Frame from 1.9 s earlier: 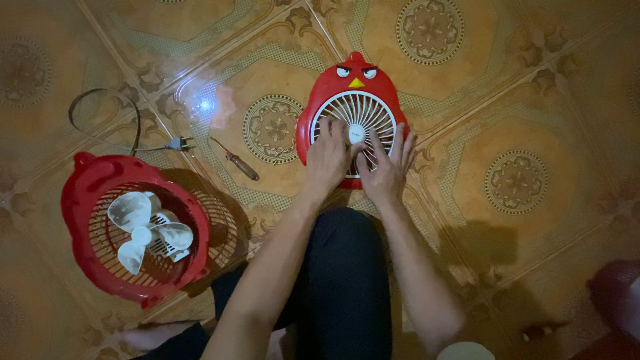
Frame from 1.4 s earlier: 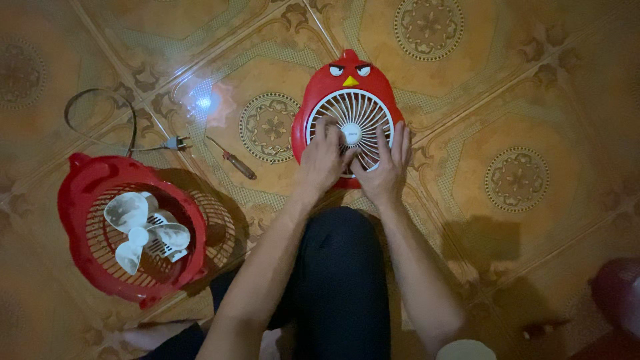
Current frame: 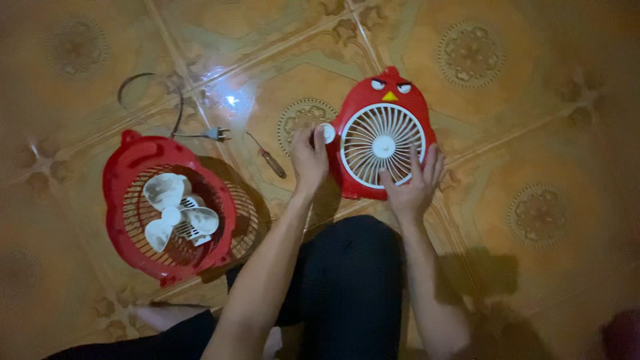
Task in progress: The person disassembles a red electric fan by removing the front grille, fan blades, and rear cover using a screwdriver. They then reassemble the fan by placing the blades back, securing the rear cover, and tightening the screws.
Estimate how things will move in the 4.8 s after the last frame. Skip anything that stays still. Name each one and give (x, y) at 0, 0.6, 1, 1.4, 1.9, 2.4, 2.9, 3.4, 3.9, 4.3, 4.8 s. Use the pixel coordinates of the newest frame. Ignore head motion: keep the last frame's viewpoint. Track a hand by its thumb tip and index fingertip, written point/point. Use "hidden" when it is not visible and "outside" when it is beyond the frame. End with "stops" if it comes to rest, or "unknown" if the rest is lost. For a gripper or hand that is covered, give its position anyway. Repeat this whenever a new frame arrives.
red bird-face front cover with white grille: (385, 135) (385, 138) (381, 137) (379, 137) (377, 137) (391, 128) (360, 142) stops
red rear fan housing with cord: (168, 207) (168, 207) (168, 207) (168, 207) (168, 207) (170, 224) (147, 230) (142, 222) (147, 222) (154, 216) (155, 214)
white three-blade propeller: (172, 215) (172, 215) (172, 215) (172, 215) (172, 215) (185, 226) (164, 230) (163, 224) (176, 221) (178, 220) (182, 217)
small round white cap: (326, 133) (314, 132) stops
left hand: (319, 125)/(323, 129) (310, 127)/(302, 118) (359, 152)/(352, 134) (367, 157)/(354, 142) (355, 153)/(345, 144) (196, 214)/(180, 208) (161, 247)/(142, 227) (144, 233)/(124, 217) (140, 234)/(122, 217) (153, 231)/(133, 214) (151, 231)/(126, 218)
right hand: (382, 171)/(412, 146) (386, 173)/(416, 149) (406, 168)/(411, 164) (402, 169)/(414, 159) (404, 165)/(416, 162) (410, 143)/(425, 129) (196, 205)/(191, 193) (188, 222)/(189, 202) (197, 197)/(190, 175) (196, 231)/(207, 219) (203, 230)/(204, 217)

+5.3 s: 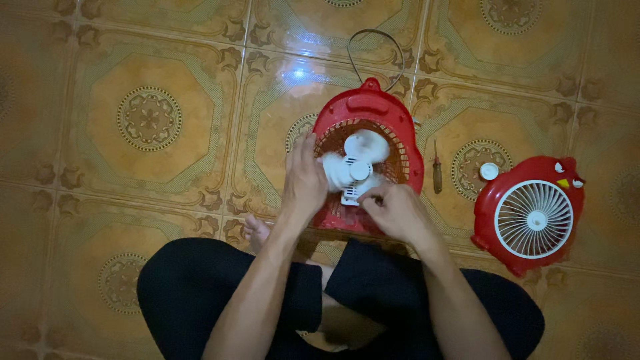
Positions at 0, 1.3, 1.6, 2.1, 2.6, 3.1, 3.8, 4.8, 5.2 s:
red rear fan housing with cord: (364, 157) (361, 158) (359, 160) (358, 158) (356, 157) (354, 156) (359, 150) (365, 185) (365, 185)
white three-blade propeller: (359, 170) (358, 169) (357, 171) (356, 171) (355, 170) (353, 168) (367, 164) (350, 185) (350, 185)
left hand: (320, 160)/(311, 134) (353, 191)/(351, 160) (348, 189)/(348, 162) (349, 188)/(349, 159) (353, 190)/(345, 157) (348, 175)/(344, 165) (385, 174)/(379, 143) (504, 229)/(502, 199) (505, 229)/(500, 197)
right hand: (367, 197)/(367, 190) (357, 185)/(364, 166) (354, 185)/(362, 172) (353, 184)/(363, 172) (355, 184)/(359, 171) (358, 183)/(358, 172) (400, 164)/(405, 146) (547, 249)/(581, 250) (547, 251)/(570, 255)

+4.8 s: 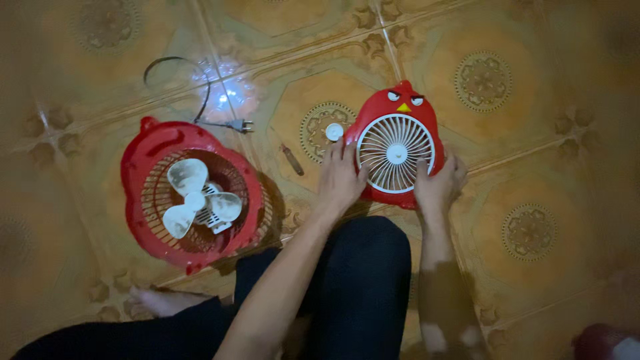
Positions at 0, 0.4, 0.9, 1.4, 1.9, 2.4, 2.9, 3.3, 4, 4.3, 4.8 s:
red bird-face front cover with white grille: (397, 145) (399, 144) (401, 138) (330, 124) (213, 155) (188, 164) (189, 164) (197, 166) (199, 166) stops
left hand: (366, 165)/(352, 140) (369, 164)/(351, 138) (361, 158)/(344, 138) (287, 160)/(267, 142) (172, 198)/(149, 185) (164, 205)/(142, 196) (162, 203)/(140, 195) (165, 204)/(141, 194) (174, 207)/(148, 201) stops
right hand: (420, 162)/(449, 149) (426, 163)/(448, 156) (441, 158)/(459, 149) (385, 136)/(396, 119) (279, 155)/(294, 132) (246, 165)/(254, 138) (244, 166)/(260, 137) (255, 165)/(264, 141) (257, 162)/(266, 137) stops

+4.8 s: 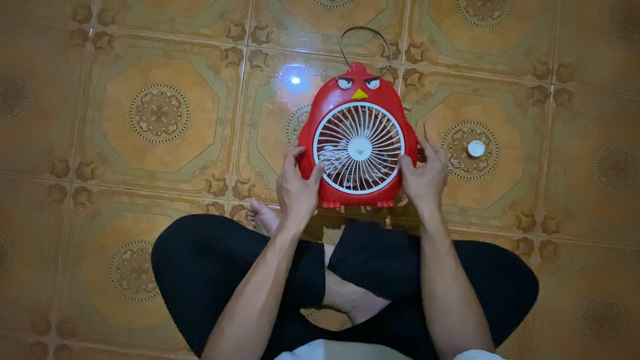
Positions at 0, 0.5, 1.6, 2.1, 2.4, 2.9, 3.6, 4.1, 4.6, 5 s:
red bird-face front cover with white grille: (359, 139) (359, 138) (355, 135) (357, 134) (355, 128) (361, 125) (361, 142) stops
left hand: (322, 165)/(301, 148) (320, 163)/(302, 146) (310, 156)/(298, 145) (307, 158)/(294, 148) (325, 186)/(317, 183) (332, 186)/(330, 181) (297, 164)/(296, 166) (339, 192)/(320, 197) (343, 194)/(331, 190) (338, 189)/(330, 185)
right hand: (404, 156)/(419, 137) (404, 157)/(419, 139) (402, 155)/(415, 137) (397, 161)/(409, 139) (391, 178)/(400, 169) (387, 186)/(385, 184) (406, 178)/(399, 178) (389, 184)/(386, 185) (401, 176)/(394, 178) (393, 183)/(384, 183)

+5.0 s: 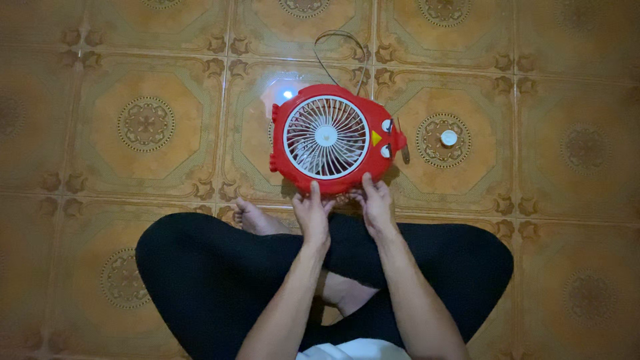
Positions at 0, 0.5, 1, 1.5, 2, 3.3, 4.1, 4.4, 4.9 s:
red bird-face front cover with white grille: (333, 137) (330, 139) (325, 139) (322, 141) (314, 140) (313, 143) (298, 112) (315, 117) (296, 117)
red rear fan housing with cord: (329, 143) (328, 144) (323, 143) (322, 144) (314, 143) (314, 146) (314, 142) (321, 143) (311, 155)
left hand: (314, 184)/(308, 182) (313, 184)/(301, 173) (326, 187)/(318, 184) (305, 186)/(305, 180) (293, 185)/(286, 187) (335, 204)/(295, 176) (289, 155)/(294, 121) (288, 157)/(287, 123) (274, 149)/(272, 132)
right hand: (367, 175)/(359, 176) (395, 165)/(385, 162) (378, 175)/(369, 178) (377, 164)/(367, 167) (353, 181)/(349, 186) (364, 159)/(358, 165) (358, 164)/(366, 156) (365, 159)/(363, 153) (369, 160)/(375, 146)

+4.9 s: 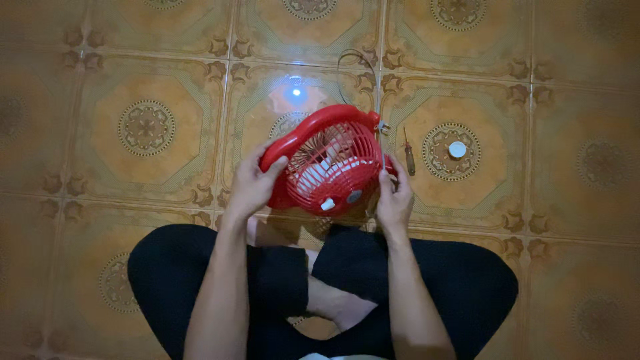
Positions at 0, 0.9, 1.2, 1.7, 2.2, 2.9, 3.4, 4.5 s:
red rear fan housing with cord: (325, 168) (309, 158) (314, 152) (323, 135) (323, 135) (323, 135) (323, 135) (311, 120)
white three-blade propeller: (322, 170) (321, 144) (328, 139) (339, 124) (339, 124) (339, 124) (339, 124) (312, 127)
brown-handled screwdriver: (408, 151) (408, 151) (408, 151) (408, 151) (408, 151) (412, 133) hidden (421, 140)
left hand: (286, 158)/(285, 139) (276, 126)/(281, 129) (290, 117)/(291, 116) (327, 103)/(323, 86) (408, 127)/(409, 123) (396, 136)/(393, 135) (392, 140)/(390, 130) (333, 174)/(344, 141)
right hand: (383, 171)/(390, 156) (366, 183)/(375, 172) (365, 193)/(371, 187) (379, 189)/(381, 185) (431, 140)/(433, 135) (410, 141)/(414, 135) (396, 136)/(392, 144) (367, 169)/(368, 166)

